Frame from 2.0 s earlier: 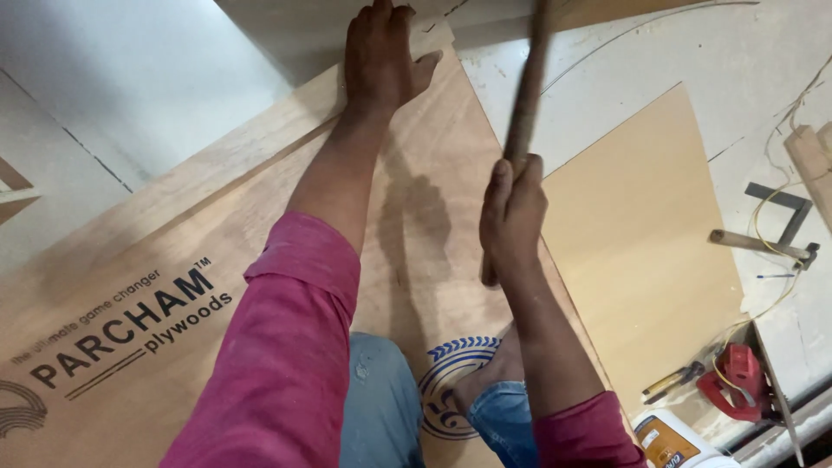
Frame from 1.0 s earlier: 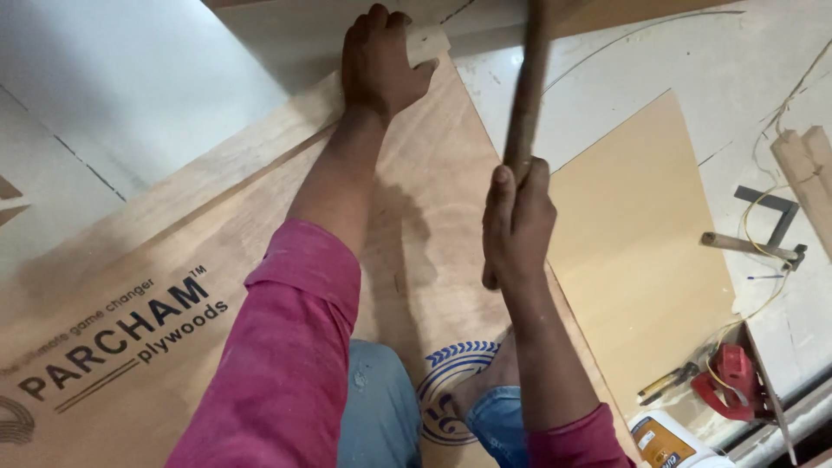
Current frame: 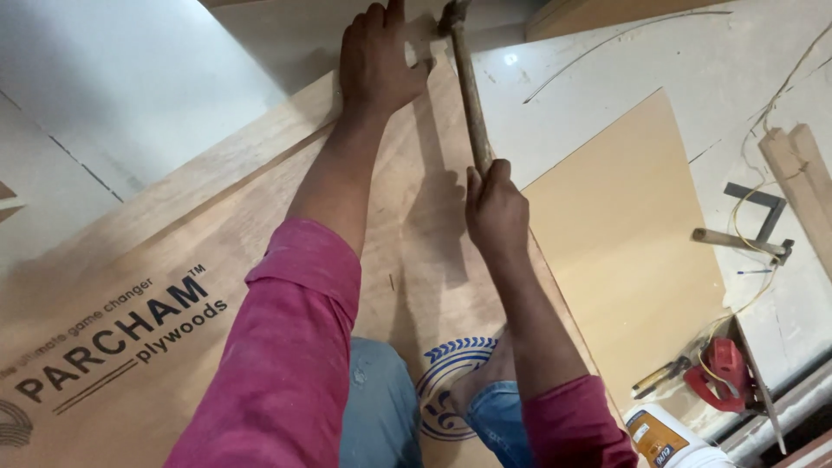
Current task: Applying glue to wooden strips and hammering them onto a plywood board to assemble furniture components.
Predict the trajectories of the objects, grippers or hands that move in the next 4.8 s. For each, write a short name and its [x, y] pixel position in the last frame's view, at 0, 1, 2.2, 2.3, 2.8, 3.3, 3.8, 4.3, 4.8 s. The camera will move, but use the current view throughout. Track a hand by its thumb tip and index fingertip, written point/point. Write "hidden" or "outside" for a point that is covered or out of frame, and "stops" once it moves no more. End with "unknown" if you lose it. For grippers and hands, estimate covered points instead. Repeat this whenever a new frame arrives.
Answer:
wooden-handled hammer: [474, 117] outside stops
long plywood strip: [796, 185] [796, 185] [796, 185] [796, 185] [796, 185] [796, 185] [771, 245] [824, 249] [633, 331]
left hand: [425, 63]/outside [271, 319]/[220, 284] [272, 362]/[240, 317] [309, 349]/[283, 310] [576, 246]/[593, 196] [574, 227]/[599, 164] [573, 221]/[595, 161] [590, 218]/[613, 154] [627, 303]/[617, 289]
right hand: [469, 174]/[486, 179] [653, 451]/[669, 442] [567, 443]/[563, 445] [575, 424]/[570, 427] [648, 350]/[655, 348] [718, 227]/[729, 216] [720, 206]/[736, 192] [786, 253]/outside [602, 357]/[611, 348]

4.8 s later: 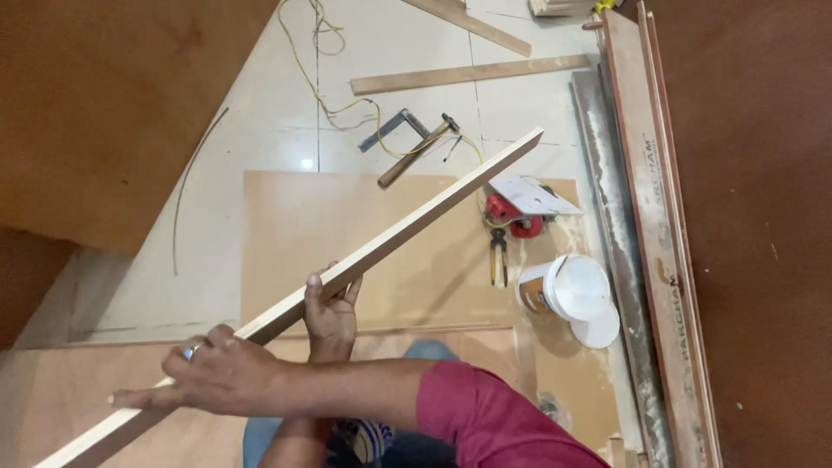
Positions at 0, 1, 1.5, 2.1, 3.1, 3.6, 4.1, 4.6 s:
long plywood strip: [306, 302] [348, 304] [374, 280] [376, 281] [421, 333] [389, 307] [362, 260] [353, 271]
left hand: [315, 278]/[321, 269] [261, 285]/[285, 275] [269, 263]/[272, 272] [276, 270]/[279, 277] [171, 277]/[150, 278] [200, 267]/[156, 251] [260, 267]/[254, 225] [259, 272]/[255, 238]
right hand: [179, 385]/[120, 396] [524, 363]/[524, 313] [508, 323]/[506, 286] [504, 321]/[509, 283] unknown

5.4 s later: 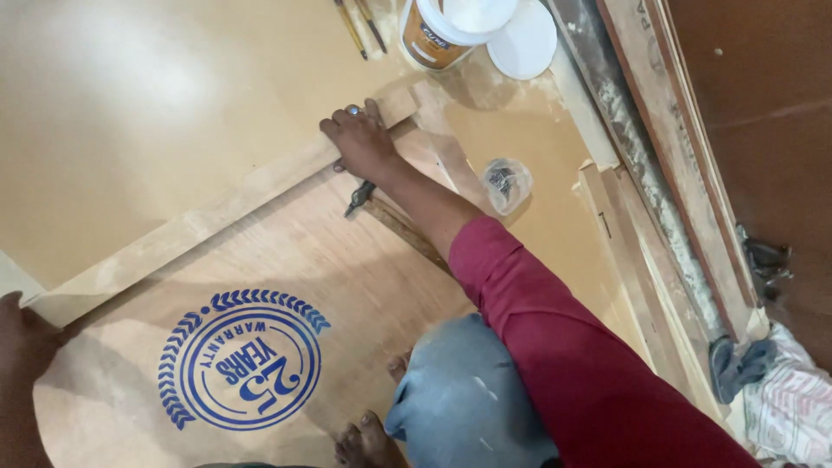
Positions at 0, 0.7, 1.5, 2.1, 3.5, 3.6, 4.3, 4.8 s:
long plywood strip: [143, 256] [30, 332] [112, 289] [124, 49] [160, 4] stops
left hand: [87, 322]/[30, 295] [32, 410]/outside [269, 239]/[257, 197] outside outside outside outside outside
right hand: [337, 164]/[324, 132] [375, 285]/[378, 269] [444, 215]/[444, 212] [363, 31]/[376, 15] [374, 58]/[381, 53] stops

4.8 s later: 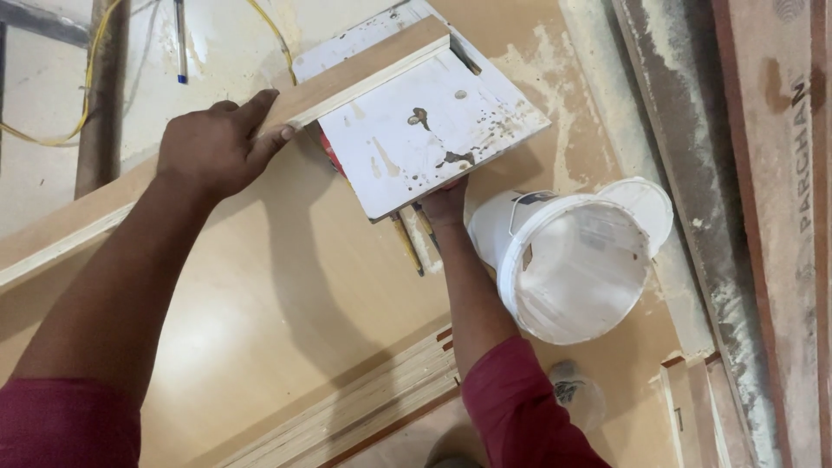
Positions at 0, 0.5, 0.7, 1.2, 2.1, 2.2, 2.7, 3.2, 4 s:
long plywood strip: [150, 182] [147, 184] [142, 184] [147, 198] outside outside [183, 340] [140, 363] [178, 424]
left hand: [291, 133]/[264, 91] [292, 139]/[268, 94] [292, 142]/[268, 95] [296, 155]/[275, 109] [280, 383]/[258, 329] [296, 383]/[283, 330] [174, 359]/[172, 326] [175, 361]/[173, 334] [142, 433]/[125, 424]
right hand: [422, 166]/[432, 151] [420, 163]/[434, 148] [419, 165]/[434, 147] [414, 166]/[429, 149] [368, 323]/[372, 271] [364, 344]/[348, 291] [457, 287]/[455, 250] [439, 310]/[438, 272] [397, 286]/[395, 281]

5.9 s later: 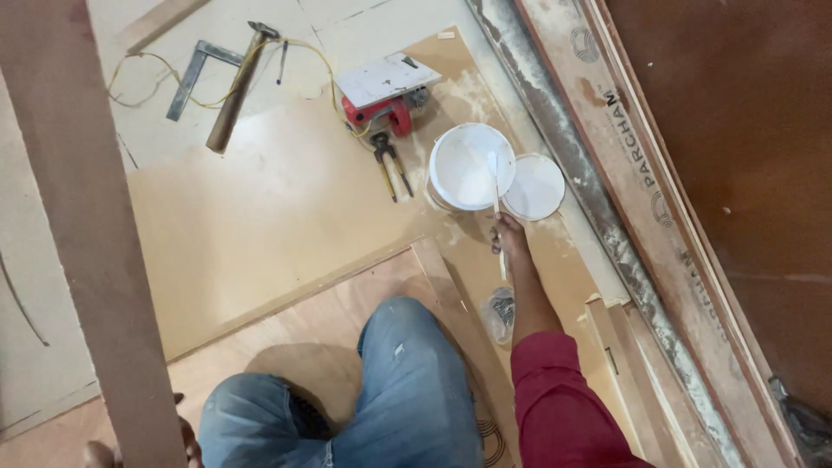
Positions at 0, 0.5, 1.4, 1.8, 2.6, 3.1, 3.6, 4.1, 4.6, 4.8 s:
long plywood strip: hidden [205, 352] [205, 351] [190, 381] [189, 424] [196, 373] [192, 368] [202, 361] [196, 350] [198, 346]
wooden glue spreader stick: [498, 218] [310, 218] [155, 330] [146, 418] [140, 408] [128, 106] [199, 142] [198, 149] [175, 223] [163, 98]
right hand: [495, 215]/[489, 216] [361, 218]/[353, 182] [265, 292]/[239, 268] [269, 352]/[230, 340] [261, 332]/[211, 319] [268, 126]/[215, 74] [311, 129]/[274, 106] [309, 162]/[272, 125] [305, 187]/[245, 166] [294, 98]/[238, 59]

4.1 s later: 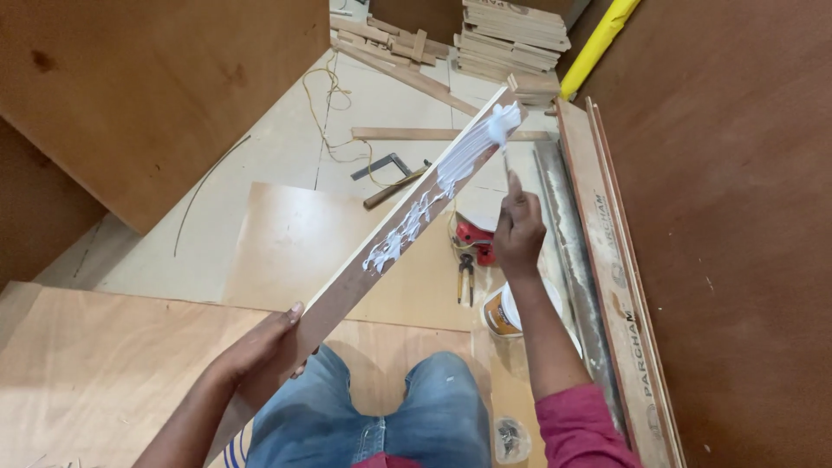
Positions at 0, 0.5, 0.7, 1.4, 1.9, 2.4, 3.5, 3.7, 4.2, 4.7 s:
long plywood strip: [341, 295] [345, 285] [346, 283] [353, 281] [342, 283] [350, 285] [345, 302] [336, 313] [344, 316] [341, 320]
wooden glue spreader stick: [507, 166] [475, 192] [508, 143] [466, 175] [493, 174] [454, 187] [504, 137] [466, 171] [378, 297] [392, 366]
left hand: [298, 302]/[314, 334] [299, 295]/[312, 330] [298, 297]/[308, 335] [308, 293]/[322, 324] [299, 297]/[317, 329] [306, 298]/[322, 331] [304, 317]/[331, 339] [304, 315]/[333, 338] [317, 310]/[343, 336] [315, 307]/[342, 328]
right hand: [506, 206]/[509, 177] [497, 217]/[488, 188] [523, 171]/[520, 142] [460, 207]/[463, 189] [501, 202]/[502, 183] [475, 206]/[465, 187] [511, 173]/[510, 150] [487, 196]/[478, 182] [418, 311]/[393, 288] [418, 374]/[404, 359]

